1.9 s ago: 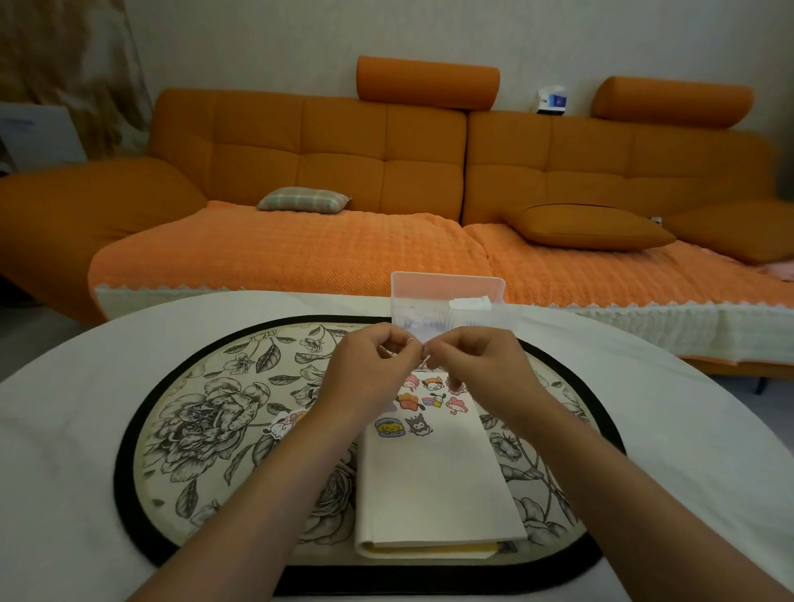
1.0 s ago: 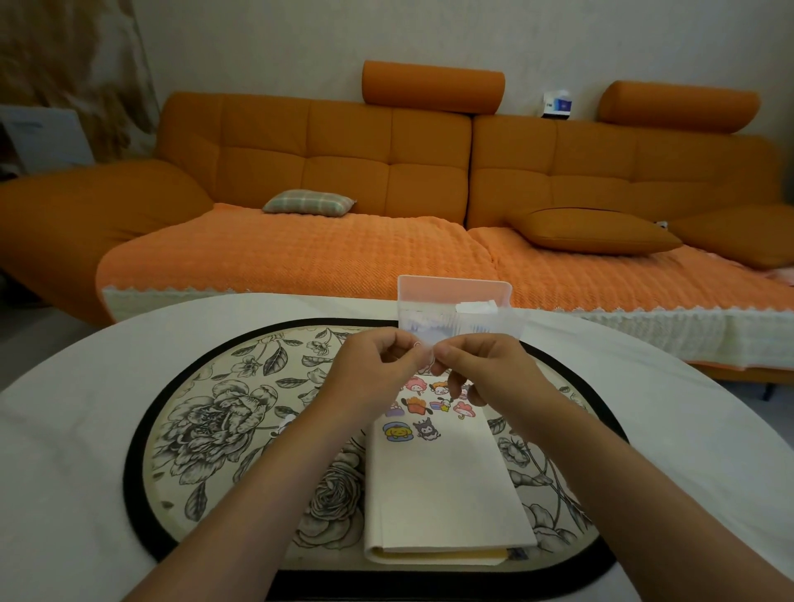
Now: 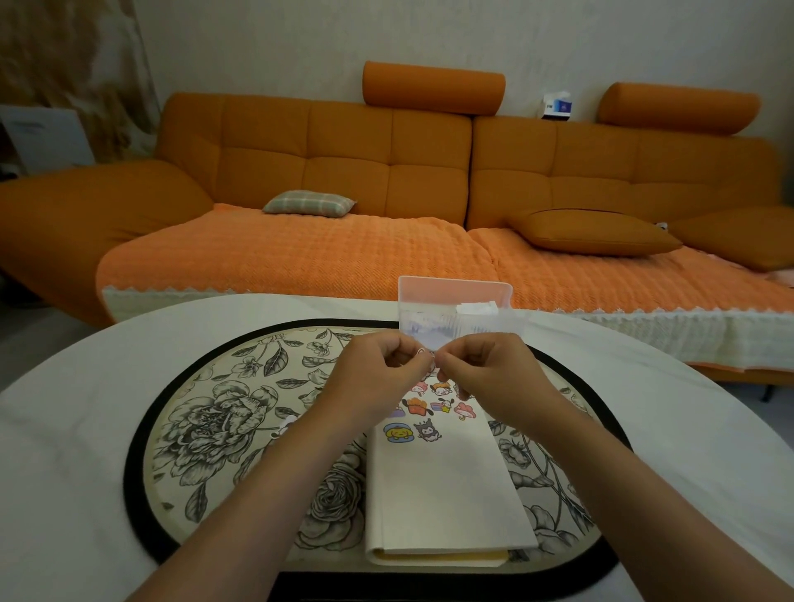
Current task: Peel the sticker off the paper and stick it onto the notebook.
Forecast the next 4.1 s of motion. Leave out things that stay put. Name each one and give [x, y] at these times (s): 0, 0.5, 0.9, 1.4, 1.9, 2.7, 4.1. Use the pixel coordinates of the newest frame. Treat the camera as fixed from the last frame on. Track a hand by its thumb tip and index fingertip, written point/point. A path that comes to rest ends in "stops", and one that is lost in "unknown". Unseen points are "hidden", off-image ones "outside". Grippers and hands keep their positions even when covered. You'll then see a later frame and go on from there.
pink cat sticker: [434, 356] [429, 354] [436, 355] [432, 354] [432, 353] [430, 354] [394, 346]
left hand: [429, 353]/[430, 362] [421, 346]/[426, 358] [433, 356]/[432, 365] [426, 343]/[426, 352] [426, 342]/[427, 344] [427, 348]/[432, 364] [393, 349]/[396, 363]
right hand: [438, 352]/[434, 370] [436, 347]/[429, 362] [438, 356]/[429, 369] [442, 343]/[432, 363] [441, 343]/[431, 362] [434, 347]/[425, 360] [447, 334]/[442, 347]

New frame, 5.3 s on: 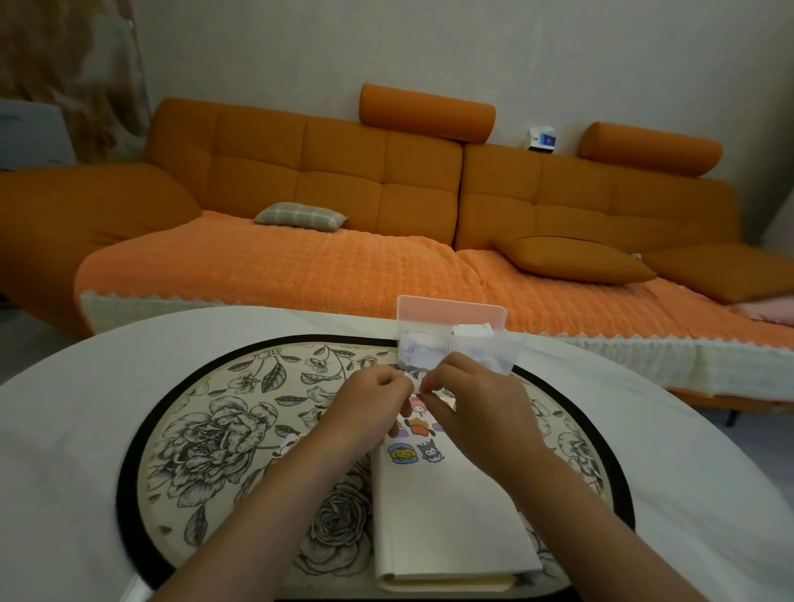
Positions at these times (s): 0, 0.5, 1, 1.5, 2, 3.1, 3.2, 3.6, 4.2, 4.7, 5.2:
pink cat sticker: [414, 391] [450, 368] [451, 375] [464, 383] [452, 445] [450, 449] [451, 450] [457, 452] [450, 451] stops
left hand: [405, 384]/[412, 402] [439, 372]/[443, 384] [441, 378]/[443, 394] [453, 382]/[459, 395] [429, 417]/[432, 399] [430, 439]/[450, 442] [436, 443]/[453, 440] [458, 462]/[456, 440] [458, 482]/[454, 441] [461, 485]/[447, 428] [436, 462]/[439, 436]
right hand: [417, 397]/[421, 392] [455, 372]/[450, 387] [469, 374]/[469, 368] [478, 375]/[473, 393] [455, 432]/[476, 454] [461, 443]/[468, 412] [464, 453]/[456, 424] [477, 471]/[452, 446] [472, 469]/[445, 426] [474, 492]/[445, 453] [462, 464]/[441, 446]

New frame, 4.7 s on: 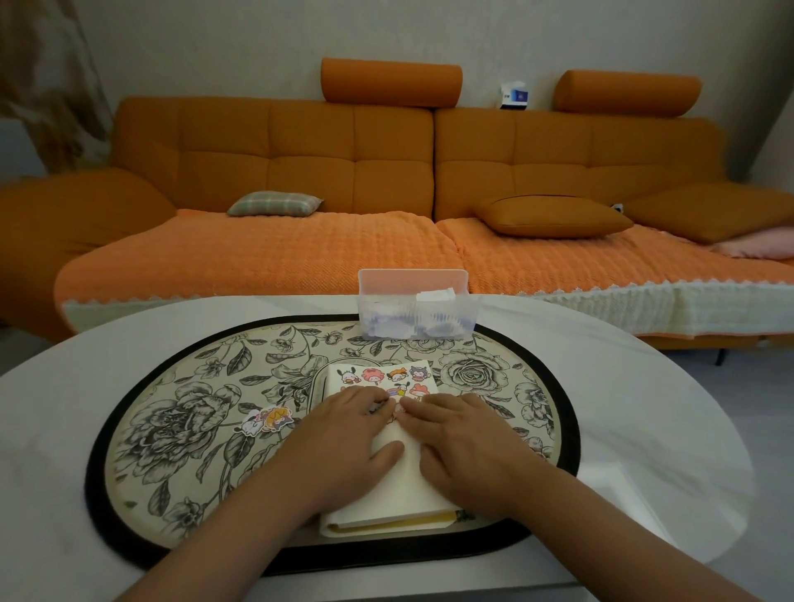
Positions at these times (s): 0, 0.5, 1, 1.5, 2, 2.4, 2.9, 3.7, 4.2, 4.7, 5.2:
white dog sticker: [253, 422] [253, 422] [251, 423] [250, 424] [265, 382] [319, 360] [366, 346] [376, 337] [372, 339] [368, 344] [367, 344]
left hand: [404, 438]/[400, 389] [382, 420]/[391, 397] [246, 408]/[259, 382] [249, 424]/[254, 406] [267, 383]/[265, 379] [323, 365]/[321, 366] [373, 345]/[372, 358] [378, 331]/[381, 346] [375, 333]/[379, 346] [370, 343]/[371, 354] [367, 343]/[371, 356]
right hand: [419, 443]/[398, 412] [404, 419]/[391, 406] [269, 408]/[262, 387] [256, 427]/[267, 403] [271, 382]/[270, 392] [334, 358]/[329, 362] [380, 342]/[374, 351] [387, 330]/[383, 345] [385, 330]/[378, 347] [378, 339]/[376, 354] [377, 341]/[373, 353]

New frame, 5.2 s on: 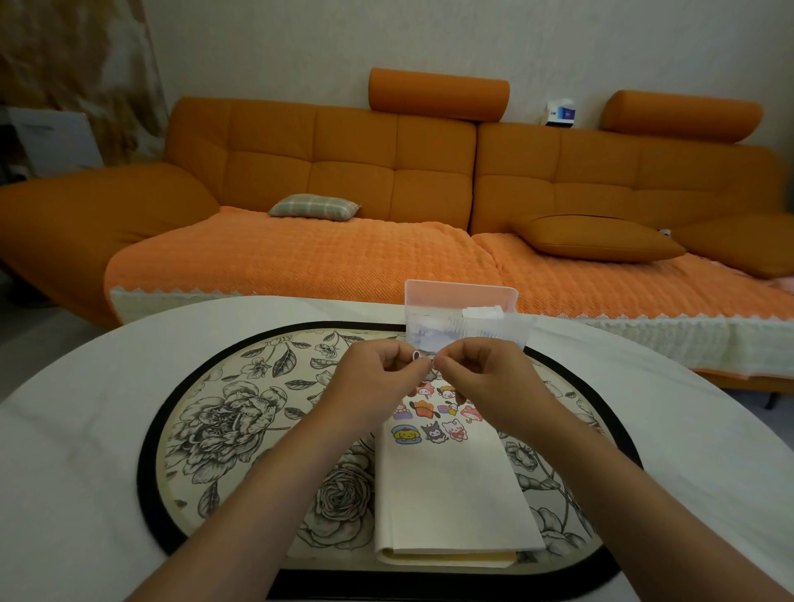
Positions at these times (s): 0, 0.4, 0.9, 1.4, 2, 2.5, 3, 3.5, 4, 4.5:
white dog sticker: [427, 360] [427, 360] [425, 359] [424, 357] [427, 355] [433, 358] [428, 361] [430, 355] [415, 360] [374, 346]
white sticker backing paper: hidden hidden hidden hidden hidden hidden hidden [434, 348] [427, 353] [438, 295]
left hand: [426, 359]/[429, 373] [429, 356]/[434, 371] [427, 358]/[426, 373] [426, 353]/[428, 368] [429, 352]/[413, 340] [429, 352]/[434, 362] [425, 350]/[428, 366] [419, 352]/[432, 360] [407, 356]/[408, 366] [367, 345]/[369, 364]
right hand: [437, 358]/[431, 370] [436, 356]/[427, 368] [436, 356]/[428, 367] [439, 349]/[431, 363] [442, 349]/[430, 361] [434, 352]/[426, 360] [436, 349]/[426, 363] [437, 343]/[429, 358] [429, 345]/[422, 361] [440, 291]/[442, 297]

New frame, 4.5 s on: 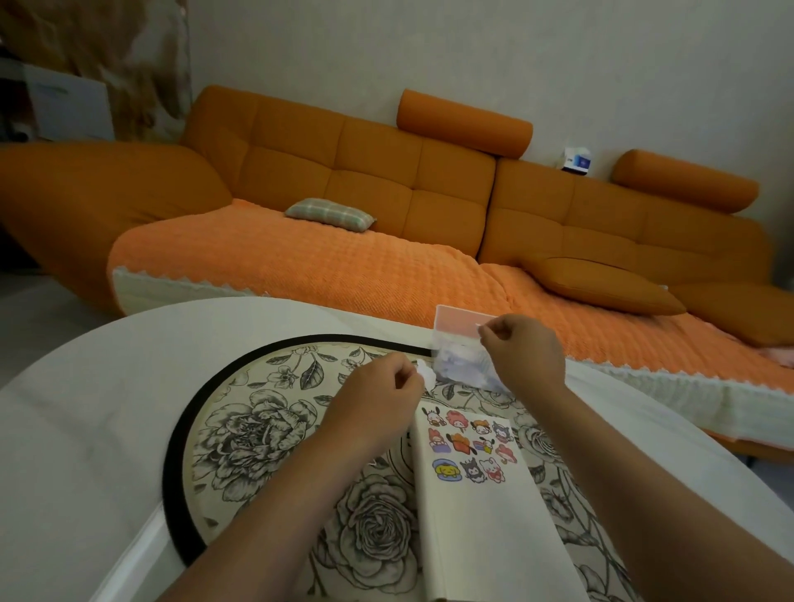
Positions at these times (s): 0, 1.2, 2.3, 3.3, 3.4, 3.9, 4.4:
white dog sticker: [424, 374] [485, 399] [515, 427] [522, 480] [520, 479] [517, 481] [529, 488]
left hand: [417, 371]/[417, 391] [471, 369]/[491, 415] [509, 427]/[502, 440] [505, 469]/[495, 429] [506, 470]/[495, 429] [511, 482]/[517, 454] [529, 500]/[522, 453]
right hand: [484, 324]/[482, 330] [490, 395]/[492, 397] [521, 424]/[519, 421] [518, 469]/[534, 489] [516, 470]/[531, 487] [514, 469]/[532, 435] [537, 502]/[518, 467]

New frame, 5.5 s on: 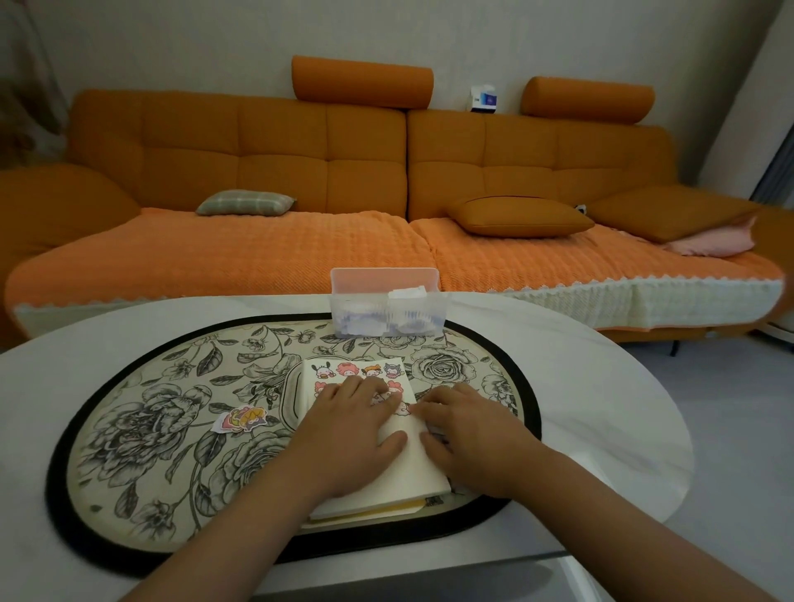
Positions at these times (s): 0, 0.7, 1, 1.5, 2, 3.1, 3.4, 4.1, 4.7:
orange and purple cartoon sticker: [248, 416] [248, 416] [248, 416] [246, 418] [253, 379] [318, 338] [337, 322] [353, 329] [347, 341]
left hand: [403, 427]/[403, 384] [241, 404]/[249, 383] [228, 425]/[241, 404] [228, 420]/[245, 397] [229, 377]/[244, 369] [314, 337]/[312, 343] [337, 327]/[336, 336] [354, 328]/[351, 335] [341, 336]/[340, 343]
right hand: [416, 428]/[404, 400] [259, 397]/[251, 381] [234, 416]/[246, 411] [241, 416]/[242, 419] [254, 378]/[249, 378] [321, 337]/[318, 349] [340, 325]/[336, 333] [359, 326]/[353, 338] [352, 330]/[348, 347]

